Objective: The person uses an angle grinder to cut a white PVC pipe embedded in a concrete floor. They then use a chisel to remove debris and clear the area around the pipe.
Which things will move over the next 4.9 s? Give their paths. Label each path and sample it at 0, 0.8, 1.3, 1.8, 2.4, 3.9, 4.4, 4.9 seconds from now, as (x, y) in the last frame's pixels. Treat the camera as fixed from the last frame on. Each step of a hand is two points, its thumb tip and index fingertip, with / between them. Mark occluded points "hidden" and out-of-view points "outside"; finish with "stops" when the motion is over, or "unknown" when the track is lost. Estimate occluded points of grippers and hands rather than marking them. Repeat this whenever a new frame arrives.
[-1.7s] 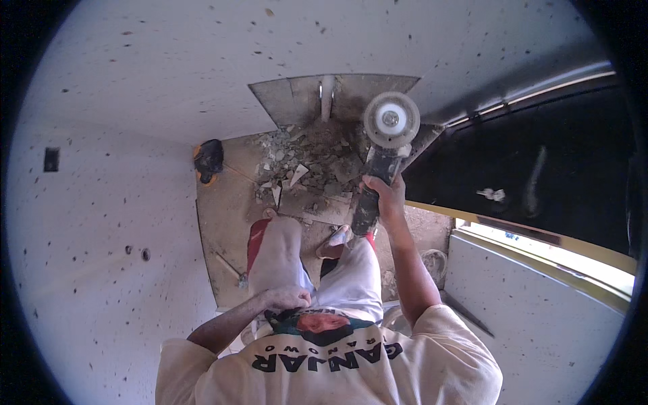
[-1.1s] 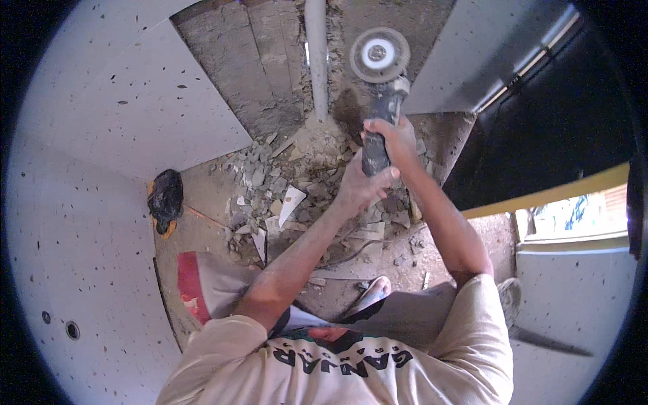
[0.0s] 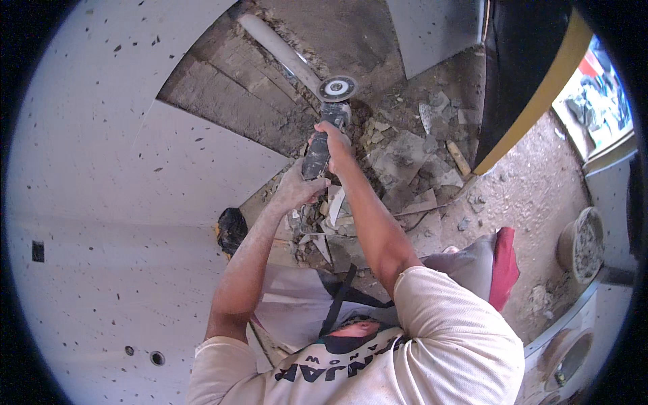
angle grinder: (330, 122) (314, 126) (315, 121) (317, 118) (313, 117) (316, 110) stops
left hand: (328, 183)/(317, 171) (302, 186)/(296, 170) (303, 182)/(297, 166) (308, 178)/(300, 164) (306, 176)/(296, 163) (305, 167)/(298, 152) stops
right hand: (317, 126)/(316, 131) (302, 131)/(303, 134) (304, 127)/(305, 130) (305, 123)/(305, 127) (301, 123)/(302, 127) (303, 118)/(305, 121) (300, 120)/(299, 126) (303, 119)/(305, 120)

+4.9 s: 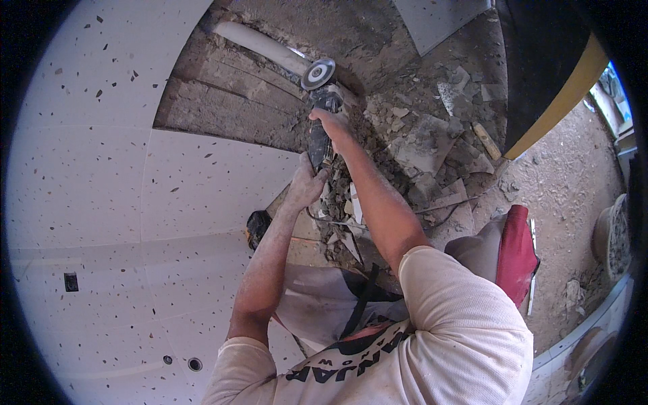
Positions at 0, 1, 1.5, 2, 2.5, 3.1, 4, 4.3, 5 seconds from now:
angle grinder: (323, 107) (323, 106) (322, 103) (319, 102) (316, 104) (302, 93) (291, 92) (288, 91) (285, 91)
left hand: (325, 170)/(313, 159) (325, 169)/(311, 155) (324, 164)/(309, 152) (321, 164)/(306, 150) (318, 165)/(300, 151) (316, 159)/(296, 147) (298, 152)/(278, 144) (293, 151)/(279, 143) (288, 150)/(274, 142)
right hand: (312, 116)/(316, 117) (310, 114)/(313, 119) (310, 113)/(314, 116) (309, 112)/(313, 115) (303, 113)/(312, 115) (291, 105)/(297, 104) (277, 101)/(284, 101) (274, 101)/(281, 102) (271, 99)/(281, 98)

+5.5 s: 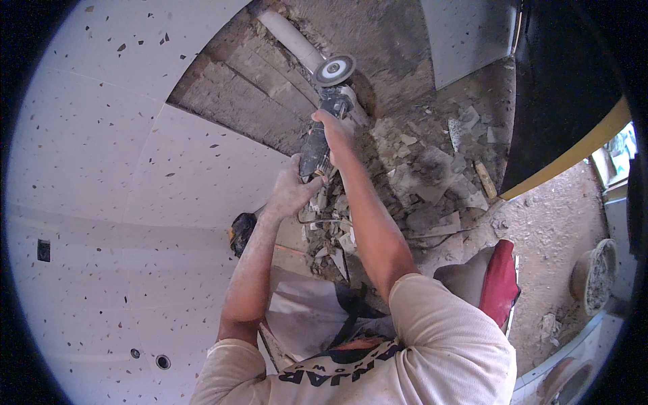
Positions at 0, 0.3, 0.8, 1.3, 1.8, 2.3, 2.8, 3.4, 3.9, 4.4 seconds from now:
angle grinder: (329, 109) (349, 112) (366, 102) (366, 104) (358, 108) (346, 112) (345, 110) (348, 107) (346, 104) (343, 100)
left hand: (324, 179)/(306, 163) (339, 183)/(324, 162) (376, 172)/(364, 158) (388, 170)/(371, 155) (384, 164)/(370, 145) (370, 168)/(360, 144) (369, 168)/(359, 142) (369, 167)/(360, 138) (368, 163)/(360, 137) (365, 160)/(356, 133)
right hand: (314, 116)/(318, 119) (337, 118)/(342, 117) (356, 113)/(363, 107) (353, 120)/(367, 109) (348, 124)/(364, 110) (337, 128)/(353, 116) (338, 125)/(352, 111) (339, 122)/(354, 108) (336, 118)/(353, 105) (331, 115)/(350, 102)

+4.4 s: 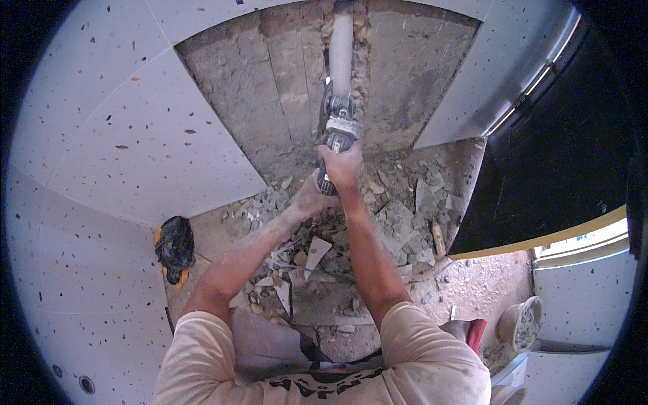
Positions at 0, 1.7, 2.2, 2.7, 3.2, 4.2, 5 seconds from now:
angle grinder: (340, 136) (387, 121) (385, 118) (383, 117) (380, 118) (375, 127) (375, 129)
left hand: (344, 203)/(338, 173) (406, 179)/(383, 165) (413, 174)/(386, 162) (406, 172)/(383, 159) (401, 174)/(377, 159) (401, 179)/(372, 165) (401, 184)/(367, 168)
right hand: (323, 147)/(344, 139) (375, 133)/(382, 129) (376, 132)/(383, 125) (372, 130)/(380, 124) (369, 132)/(377, 124) (366, 139)/(374, 132) (364, 142)/(372, 135)

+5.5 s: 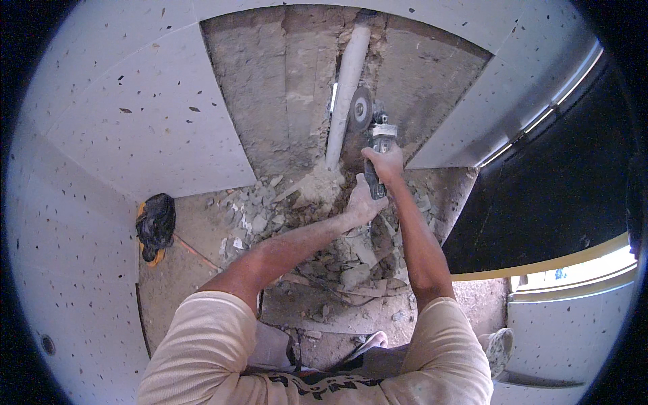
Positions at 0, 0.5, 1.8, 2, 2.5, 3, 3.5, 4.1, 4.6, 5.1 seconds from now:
angle grinder: (381, 140) (363, 149) (355, 152) (354, 151) (353, 153) (355, 152) (370, 157) (452, 180) (466, 204) (469, 205)
left hand: (388, 200)/(368, 179) (377, 208)/(357, 186) (354, 210)/(335, 183) (348, 210)/(335, 180) (348, 209)/(338, 184) (352, 209)/(341, 183) (349, 201)/(340, 181) (359, 102)/(337, 97) (353, 102)/(335, 99) (352, 104)/(332, 99)
right hand: (367, 151)/(375, 146) (349, 160)/(361, 155) (341, 157)/(355, 153) (337, 156)/(352, 152) (338, 159)/(354, 155) (338, 158)/(354, 155) (354, 162)/(367, 161) (438, 180)/(444, 178) (456, 203)/(460, 201) (459, 203)/(461, 202)

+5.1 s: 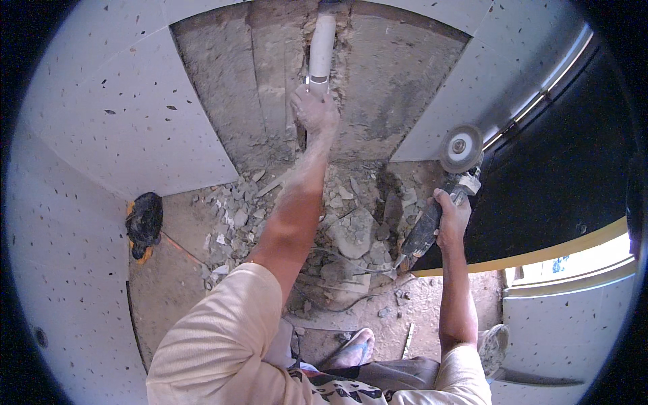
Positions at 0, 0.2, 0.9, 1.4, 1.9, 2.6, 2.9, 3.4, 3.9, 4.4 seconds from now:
angle grinder: (452, 192) (447, 191) (436, 188) (440, 189) (436, 189) (431, 191) (416, 184) (369, 151) (356, 137) (348, 136)
small white PVC pipe piece: (318, 86) (310, 93) (299, 116) (304, 119) (305, 112) (338, 177) (305, 208) (299, 207) stops
left hand: (326, 93)/(306, 90) (322, 98)/(305, 95) (297, 121)/(290, 121) (297, 114)/(311, 123) (317, 117)/(297, 119) (344, 181)/(342, 186) (309, 215)/(312, 205) (386, 213)/(373, 200) (388, 195)/(390, 191) (387, 193)/(389, 183)
right hand: (440, 191)/(443, 190) (436, 189)/(440, 187) (424, 188)/(429, 185) (427, 186)/(431, 185) (422, 187)/(425, 184) (419, 188)/(422, 185) (403, 184)/(406, 183) (351, 162)/(366, 158) (349, 155)/(362, 144) (341, 157)/(357, 138)

